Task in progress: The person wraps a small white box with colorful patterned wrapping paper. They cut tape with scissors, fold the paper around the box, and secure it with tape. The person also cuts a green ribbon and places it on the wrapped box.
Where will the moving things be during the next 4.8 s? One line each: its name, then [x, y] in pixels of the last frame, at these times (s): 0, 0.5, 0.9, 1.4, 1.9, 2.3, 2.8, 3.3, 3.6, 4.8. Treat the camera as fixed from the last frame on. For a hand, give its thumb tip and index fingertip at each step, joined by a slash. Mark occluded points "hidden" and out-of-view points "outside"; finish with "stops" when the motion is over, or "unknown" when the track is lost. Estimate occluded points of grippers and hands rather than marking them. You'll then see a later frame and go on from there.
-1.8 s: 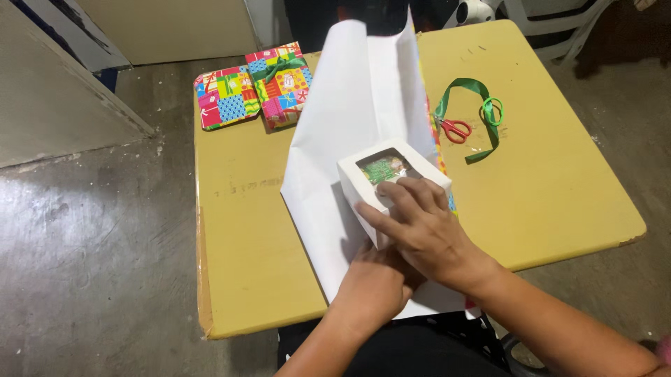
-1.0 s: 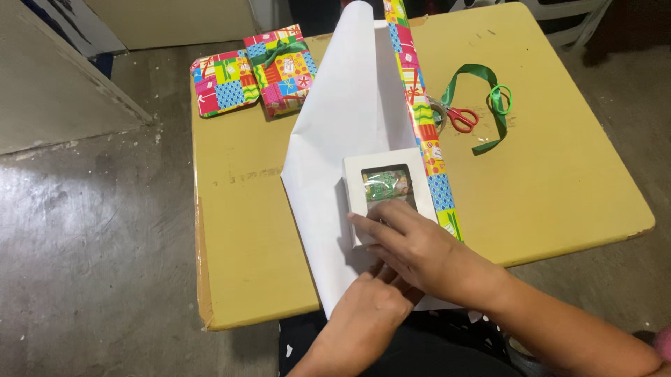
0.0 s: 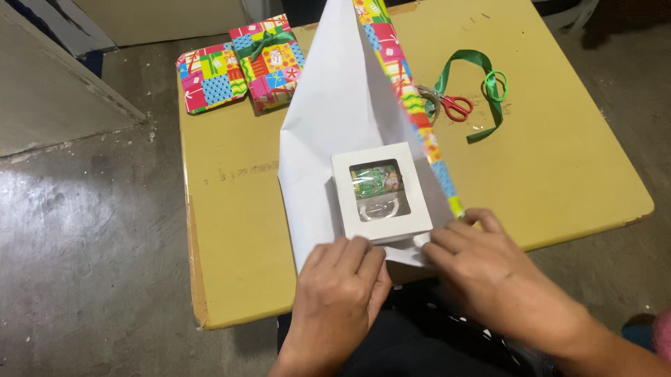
small white box with window: [381, 195] [381, 195] [382, 169] [369, 163] [381, 125] stops
colorful wrapping paper sheet: [356, 162] [359, 154] [366, 178] [369, 147] [398, 162] [397, 159] [399, 156] [397, 159] [394, 155] [389, 148]
left hand: [384, 270]/[380, 257] [393, 285]/[391, 268] [401, 311]/[401, 304] [354, 216]/[362, 195] [356, 127]/[350, 134] [352, 129]/[343, 134] [347, 130]/[343, 139] [349, 131]/[344, 138] [347, 136]/[342, 140] [322, 264]/[266, 165]
right hand: [443, 279]/[427, 256] [425, 257]/[413, 200] [404, 216]/[396, 151] [403, 213]/[383, 134] [500, 110]/[434, 138] [458, 146]/[442, 145] [402, 95]/[439, 33] [370, 124]/[393, 29] [405, 69]/[409, 33] [508, 138]/[478, 133]

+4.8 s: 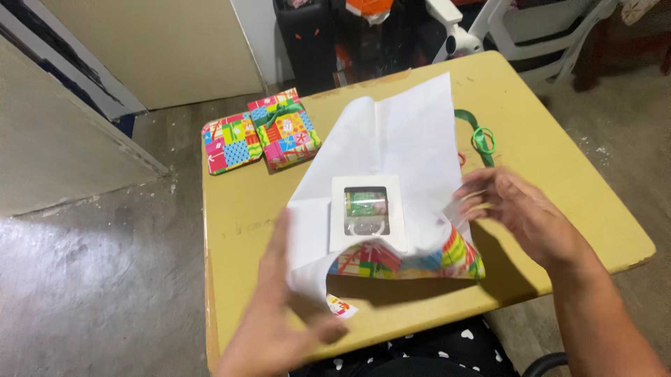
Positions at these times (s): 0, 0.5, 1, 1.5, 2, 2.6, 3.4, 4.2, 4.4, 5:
small white box with window: [367, 213] [364, 211] [387, 219] [381, 227] [363, 188] stops
colorful wrapping paper sheet: [388, 194] [373, 214] [385, 229] [380, 229] [377, 223] [371, 213] [368, 246] [378, 253] [378, 255] [376, 248]
left hand: [330, 305]/[279, 216] [269, 203]/[283, 213] [284, 228]/[289, 221] [289, 203]/[287, 190] [292, 162]/[289, 148] [270, 128]/[231, 95] [235, 196]/[234, 190] [356, 224]/[369, 205] [362, 237]/[368, 224] [374, 273]/[377, 244]
right hand: [491, 183]/[467, 178] [441, 198]/[466, 173] [453, 180]/[453, 182] [446, 167]/[447, 171] [447, 147]/[443, 153] [447, 113]/[445, 109] [490, 139]/[490, 138] [500, 205]/[496, 200] [504, 210]/[490, 194] [464, 311]/[446, 297]

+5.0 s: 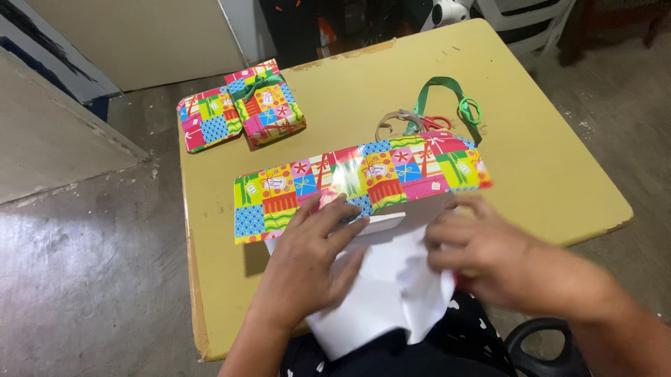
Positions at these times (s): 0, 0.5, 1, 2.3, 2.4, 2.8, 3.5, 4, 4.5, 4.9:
colorful wrapping paper sheet: [365, 225] [362, 199] [362, 200] [355, 200] [355, 197] [352, 201] [356, 195] [359, 194] [360, 196] [354, 193]
left hand: [362, 250]/[365, 221] [359, 257]/[350, 221] [279, 294]/[271, 257] [222, 235]/[246, 244] [210, 236]/[244, 236] [257, 248]/[258, 254] [262, 228]/[267, 233] [261, 227]/[268, 243] [397, 264]/[389, 228] [422, 265]/[405, 204]
right hand: [453, 285]/[435, 272] [456, 180]/[456, 166] [451, 181]/[450, 161] [465, 160]/[460, 163] [462, 156]/[459, 160] [486, 172]/[468, 186] [481, 172]/[478, 193] [485, 170]/[478, 188] [481, 177]/[478, 193] [388, 141]/[412, 103]

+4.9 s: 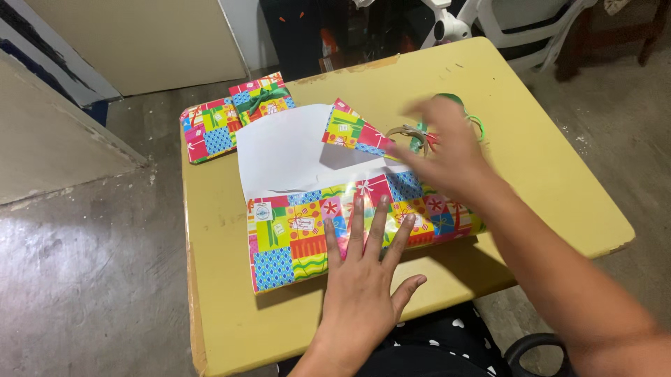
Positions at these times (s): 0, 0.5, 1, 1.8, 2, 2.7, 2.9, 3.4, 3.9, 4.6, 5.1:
left hand: [424, 278]/[407, 216] [424, 271]/[406, 210] [403, 246]/[379, 196] [371, 227]/[370, 199] [370, 227]/[369, 204] [371, 225]/[361, 211] [373, 223]/[360, 200] [374, 223]/[361, 203] [376, 220]/[363, 205] [392, 175]/[399, 171] [393, 171]/[400, 167]
right hand: [391, 152]/[414, 115] [362, 110]/[369, 95] [447, 183]/[426, 176] [442, 184]/[447, 162] [444, 170]/[454, 148] [410, 215]/[390, 198] [400, 223]/[388, 209] [410, 222]/[389, 207] [410, 227]/[390, 211] [457, 119]/[446, 111] [436, 147]/[435, 130]

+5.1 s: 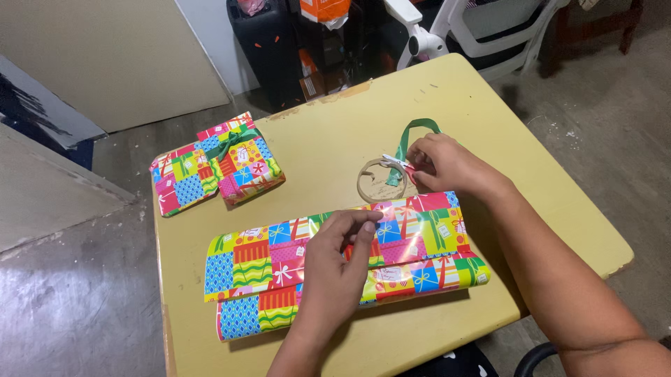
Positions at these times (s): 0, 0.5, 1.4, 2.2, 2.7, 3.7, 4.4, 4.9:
red-handled scissors: [408, 169] [418, 155] [371, 204] [371, 195] [380, 209] [383, 212] [405, 237] [414, 226]
clear tape roll: [382, 181] [391, 168] [358, 208] [364, 207] [363, 208] [363, 211] [371, 225] [374, 222]
left hand: [369, 225]/[377, 217] [359, 199]/[358, 184] [350, 210]/[348, 198] [342, 204]/[349, 192] [344, 205]/[350, 194] [341, 206]/[341, 192] [322, 206]/[327, 195] [332, 211]/[322, 181]
right hand: [418, 177]/[415, 159] [423, 165]/[418, 153] [389, 202]/[377, 195] [392, 204]/[373, 188] [391, 188]/[374, 206] [379, 218]/[369, 204] [397, 255]/[394, 238] [397, 246]/[399, 227]

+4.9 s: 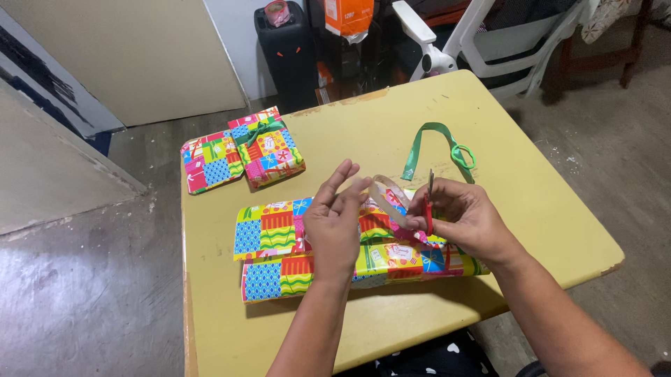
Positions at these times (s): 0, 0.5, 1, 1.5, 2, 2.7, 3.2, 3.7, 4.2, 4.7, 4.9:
red-handled scissors: [429, 206] [423, 182] [420, 177] [413, 179] [413, 175] [407, 185] [400, 182] [402, 154] [421, 135] [436, 141] [436, 141]
clear tape roll: [392, 201] [403, 218] [403, 219] [404, 219] [408, 221] [404, 222] [396, 220] [397, 202] [409, 164] hidden hidden
left hand: [356, 187]/[348, 161] [380, 195]/[364, 162] [381, 195]/[367, 162] [383, 196]/[370, 162] [384, 199]/[363, 157] [373, 192]/[352, 154] [365, 192]/[340, 157] [353, 184]/[328, 155] [346, 182]/[340, 154] [347, 181]/[350, 154] [345, 181]/[348, 155]
right hand: [412, 224]/[414, 208] [439, 197]/[412, 180] [436, 186]/[410, 179] [430, 184]/[410, 180] [429, 184]/[405, 178] [421, 190]/[411, 176] [452, 148]/[441, 126] [407, 177]/[403, 168] [423, 149]/[428, 146] [376, 190]/[369, 168] [360, 172]/[360, 165]

